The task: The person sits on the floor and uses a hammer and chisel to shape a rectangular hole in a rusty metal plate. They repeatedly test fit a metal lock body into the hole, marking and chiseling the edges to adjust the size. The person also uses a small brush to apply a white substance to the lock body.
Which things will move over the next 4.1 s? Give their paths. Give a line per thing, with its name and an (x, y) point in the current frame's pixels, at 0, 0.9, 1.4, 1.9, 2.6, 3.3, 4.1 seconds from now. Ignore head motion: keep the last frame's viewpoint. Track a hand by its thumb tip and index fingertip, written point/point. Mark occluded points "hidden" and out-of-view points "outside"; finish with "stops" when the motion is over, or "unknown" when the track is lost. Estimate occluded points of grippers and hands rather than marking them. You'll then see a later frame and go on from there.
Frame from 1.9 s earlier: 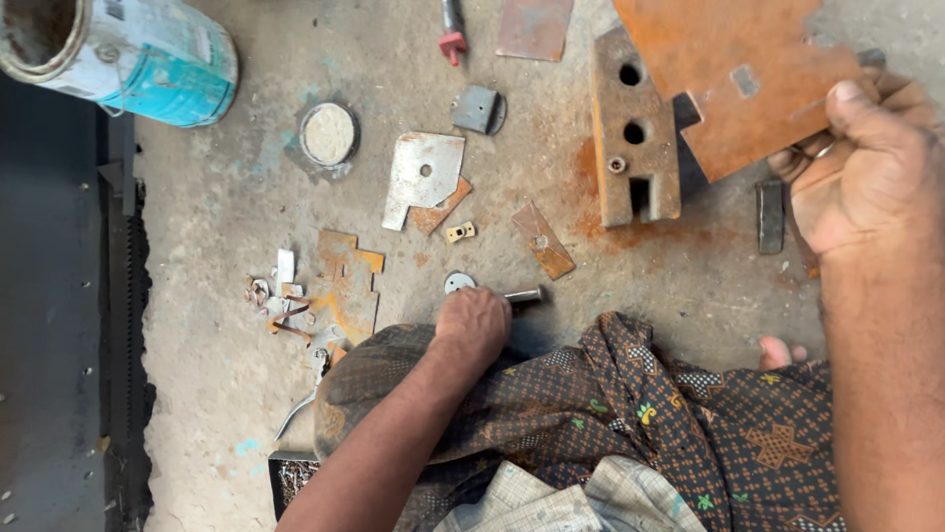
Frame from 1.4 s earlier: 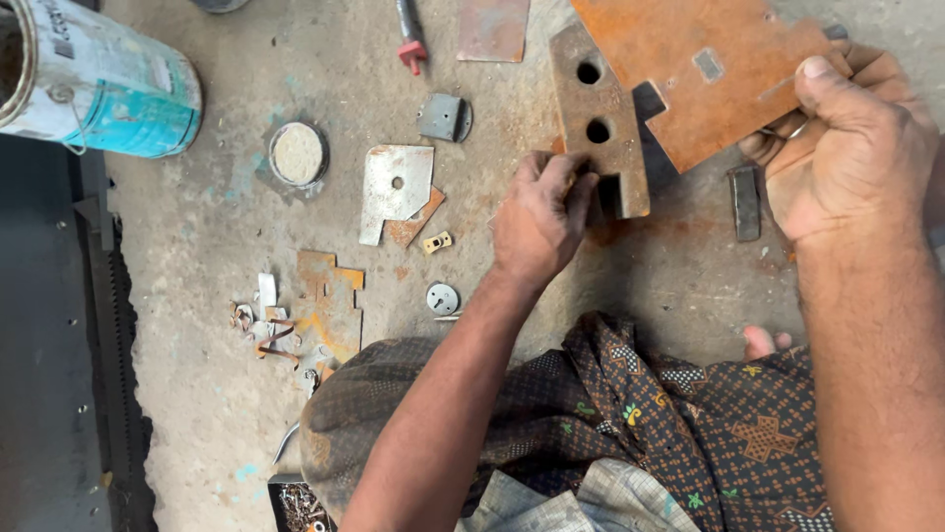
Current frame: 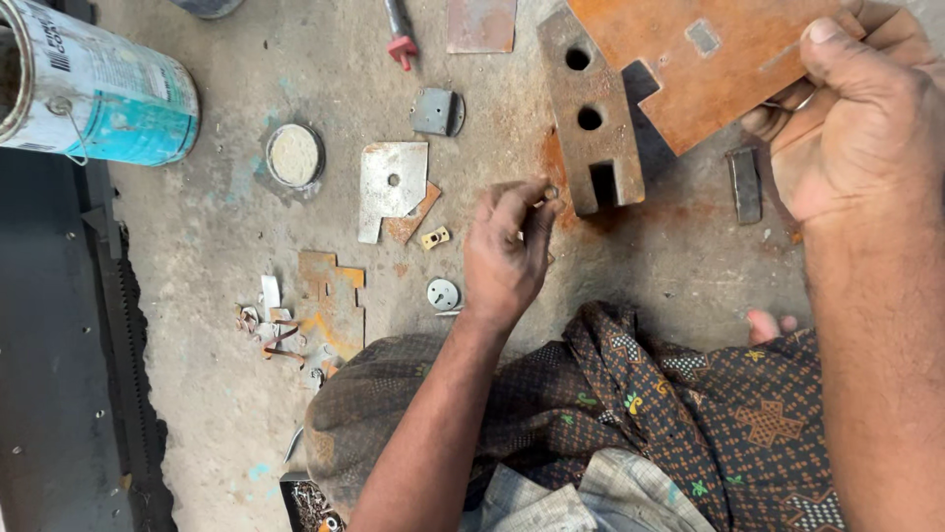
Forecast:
large rusty metal plate with holes: (697, 47) (716, 25) (699, 9) outside (620, 42) outside outside
small round metal nut: (551, 194) (584, 144) stops
left hand: (552, 205)/(540, 186) (553, 142)/(560, 119) (263, 389)/(262, 392) (276, 403)/(265, 392) (482, 290)/(477, 291) (484, 289)/(483, 293) (465, 276)/(460, 271)
right hand: (823, 51)/(829, 32) (862, 40)/(850, 53) unknown

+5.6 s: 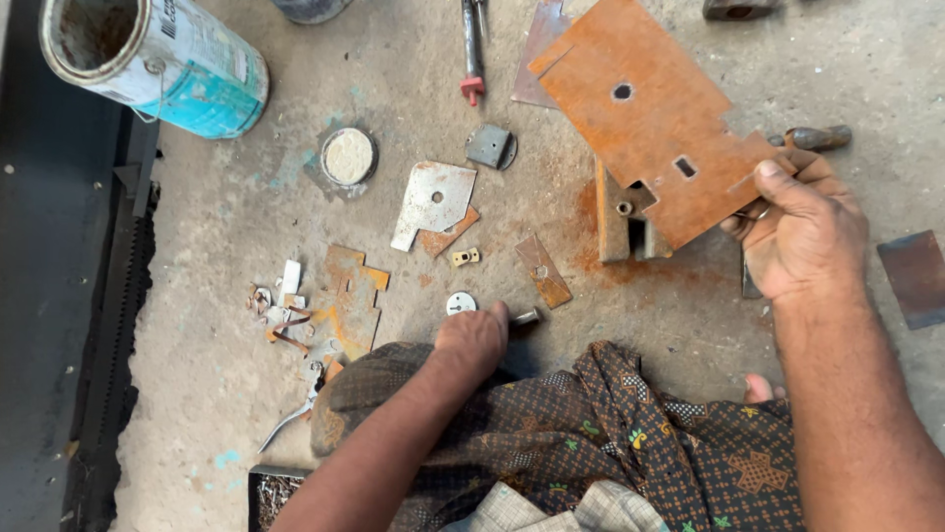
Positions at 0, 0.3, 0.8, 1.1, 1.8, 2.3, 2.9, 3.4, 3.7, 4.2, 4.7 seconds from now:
large rusty metal plate with holes: (650, 121) (619, 149) (614, 155) (609, 159) (603, 149) stops
ball-peen hammer with wooden handle: (811, 142) (811, 142) (811, 142) (811, 142) (811, 142) (780, 180) (783, 228) (839, 381) (933, 397) (745, 220) (755, 216)
slim steel chisel: hidden hidden (511, 303) (541, 187) (626, 169) (637, 182) (643, 189) (647, 189) (640, 189) (644, 196) (634, 194)
left hand: (489, 329)/(483, 327) (495, 350)/(492, 354) (520, 318)/(508, 319) (575, 202)/(567, 195) (636, 191)/(627, 182) (637, 205)/(624, 193) (632, 210)/(629, 193) (628, 213)/(635, 195) (626, 207)/(631, 194) (621, 201)/(636, 188) (618, 203)/(632, 190)
right hand: (767, 168)/(776, 155) (731, 184)/(735, 181) (722, 192)/(726, 183) (721, 192)/(724, 185) (719, 194)/(725, 187) (766, 200)/(797, 192) (857, 355)/(900, 273) (800, 319)/(854, 217) (838, 312)/(908, 200) (777, 330)/(818, 231) (769, 340)/(791, 240)

